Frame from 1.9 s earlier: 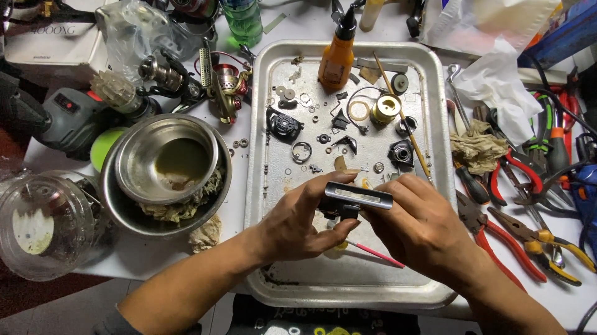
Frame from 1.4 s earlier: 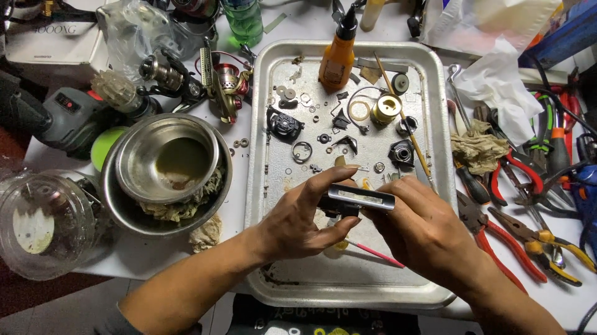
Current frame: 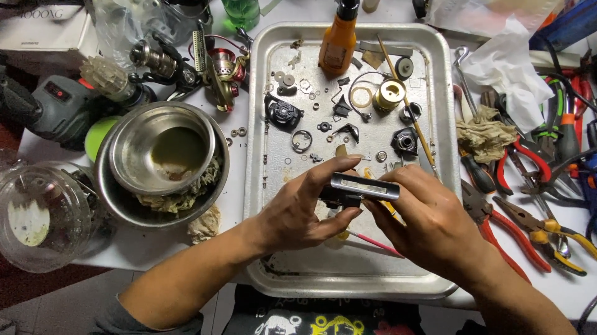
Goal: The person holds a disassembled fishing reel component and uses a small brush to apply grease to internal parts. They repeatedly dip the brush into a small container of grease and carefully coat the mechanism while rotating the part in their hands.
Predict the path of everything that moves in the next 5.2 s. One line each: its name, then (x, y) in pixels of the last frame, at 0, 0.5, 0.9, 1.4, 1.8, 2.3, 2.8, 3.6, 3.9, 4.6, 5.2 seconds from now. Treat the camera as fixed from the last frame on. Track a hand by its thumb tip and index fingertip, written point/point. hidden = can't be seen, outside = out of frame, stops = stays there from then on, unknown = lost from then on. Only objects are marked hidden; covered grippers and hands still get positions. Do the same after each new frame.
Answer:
black fishing reel body: (347, 194) (346, 193) (345, 191) (344, 190) (320, 161) (315, 158) (315, 156) (310, 154) (310, 154) (307, 151) (306, 150)
small pink brush: (373, 242) (373, 242) (373, 242) (373, 242) (373, 242) (373, 242) (361, 234) (356, 206) (363, 190) (335, 196) (325, 200)
left hand: (357, 214)/(351, 162) (358, 214)/(349, 161) (357, 213)/(346, 159) (356, 213)/(345, 158) (344, 185)/(318, 121) (338, 180)/(308, 119) (338, 179)/(309, 117) (336, 175)/(304, 112) (336, 174)/(304, 113) (332, 172)/(299, 113) (332, 172)/(298, 110)
right hand: (366, 201)/(381, 197) (366, 205)/(382, 195) (368, 205)/(380, 192) (370, 202)/(383, 193) (362, 214)/(368, 206) (342, 232)/(347, 228) (370, 252)/(370, 245) (365, 228)/(363, 219) (364, 211)/(365, 199) (342, 214)/(340, 205) (335, 211)/(340, 209)

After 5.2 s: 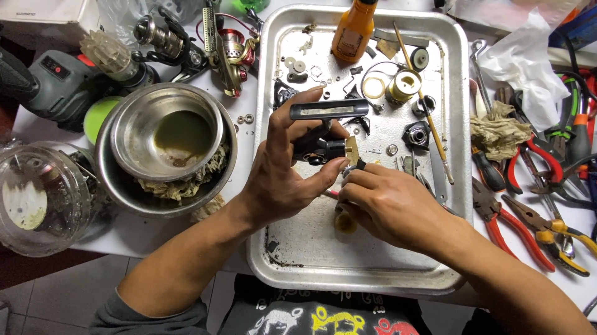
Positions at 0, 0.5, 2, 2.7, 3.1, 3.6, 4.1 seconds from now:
black fishing reel body: (321, 139) (322, 141) (337, 163) (355, 184) stops
left hand: (345, 163)/(315, 96) (346, 163)/(316, 97) (355, 188)/(340, 118) (367, 207)/(361, 141) (368, 206)/(361, 144) (366, 204)/(360, 144) (367, 206)/(361, 149)
right hand: (342, 204)/(348, 202) (344, 220)/(354, 218) (385, 198)/(391, 185) (381, 199)/(392, 191) (379, 198)/(398, 194) (378, 198)/(398, 193) (380, 197)/(392, 193)

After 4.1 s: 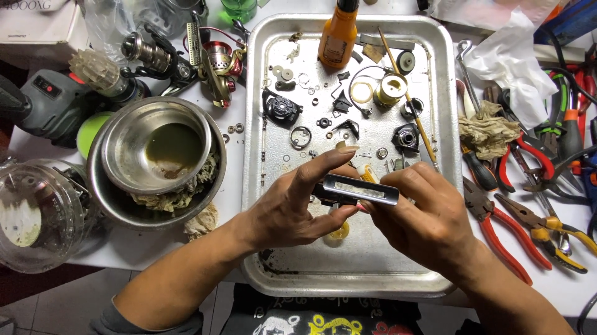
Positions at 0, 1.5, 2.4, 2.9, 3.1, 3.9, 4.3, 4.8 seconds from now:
black fishing reel body: (343, 194) (345, 193) (313, 161) (247, 128) (242, 129) (221, 119) (255, 128) (282, 143)
white tissue: (509, 65) (509, 65) (509, 65) (511, 62) (536, 54) (533, 74) stops
left hand: (355, 211)/(342, 156) (356, 214)/(348, 155) (339, 182)/(302, 116) (289, 143)/(211, 95) (285, 142)/(205, 93) (260, 132)/(184, 82) (281, 149)/(231, 71) (266, 124)/(285, 103)
right hand: (366, 203)/(378, 198) (369, 205)/(380, 197) (485, 114)/(493, 102) (526, 99)/(541, 95) (529, 89)/(543, 89) (284, 173)/(295, 163) (388, 156)/(394, 138) (444, 174)/(451, 158)

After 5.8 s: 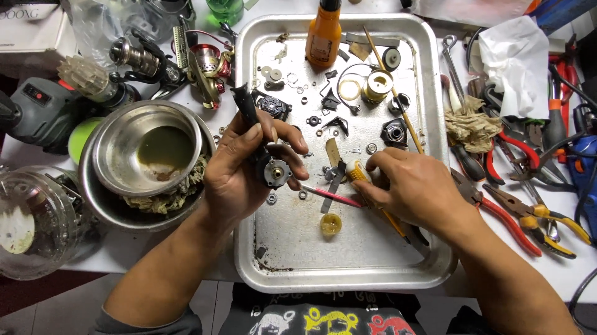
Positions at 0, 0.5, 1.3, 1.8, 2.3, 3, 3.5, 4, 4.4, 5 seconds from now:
black fishing reel body: (266, 160) (263, 174) (313, 194) (309, 190) (313, 193) (316, 197) (305, 191) (242, 159) (204, 151) (203, 154)
yellow screwdriver: (373, 195) (414, 181) (418, 143) (445, 129) (427, 138) (369, 186) (369, 181) (266, 255) (295, 178) (257, 165)
left hand: (257, 129)/(271, 137) (280, 136)/(282, 153) (328, 184)/(340, 169) (328, 180)/(334, 171) (332, 186)/(336, 184) (333, 193)/(337, 191) (320, 177)/(323, 175) (236, 124)/(256, 122) (194, 113)/(228, 111) (202, 114)/(227, 110)
right hand: (354, 187)/(374, 175) (412, 163)/(401, 152) (467, 136)/(450, 123) (499, 117)/(479, 110) (481, 126)/(460, 116) (347, 195)/(353, 192) (353, 184)/(360, 181) (282, 254)/(292, 256) (311, 174)/(322, 166) (266, 170)/(272, 157)

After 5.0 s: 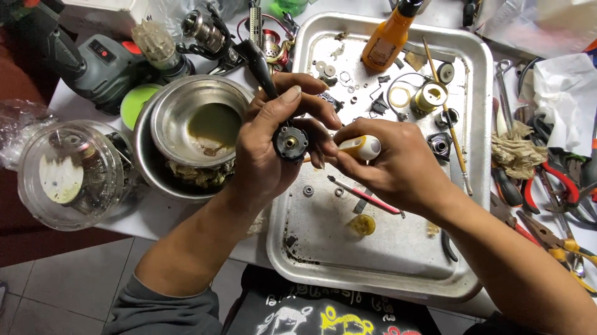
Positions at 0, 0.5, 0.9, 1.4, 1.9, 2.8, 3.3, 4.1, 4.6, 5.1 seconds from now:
black fishing reel body: (285, 131) (329, 155) (354, 174) (353, 176) (364, 178) (362, 182) (363, 181) (351, 167) stops
yellow screwdriver: (354, 148) (487, 153) (494, 205) (488, 208) (528, 190) (509, 182) (508, 179) (428, 228) (423, 228) (421, 228)
left hand: (295, 92)/(317, 92) (348, 134)/(348, 123) (379, 157)/(380, 147) (379, 166)/(387, 151) (383, 176)/(385, 176) (379, 180)/(375, 187) (380, 181)/(389, 171) (374, 151)/(388, 149) stops
right hand: (329, 158)/(334, 147) (499, 147)/(484, 134) (492, 226)/(508, 185) (487, 230)/(503, 190) (558, 188)/(537, 171) (510, 203)/(519, 162) (513, 189)/(516, 159) (425, 239)/(434, 232) (422, 239)/(429, 232) (417, 238)/(426, 234)

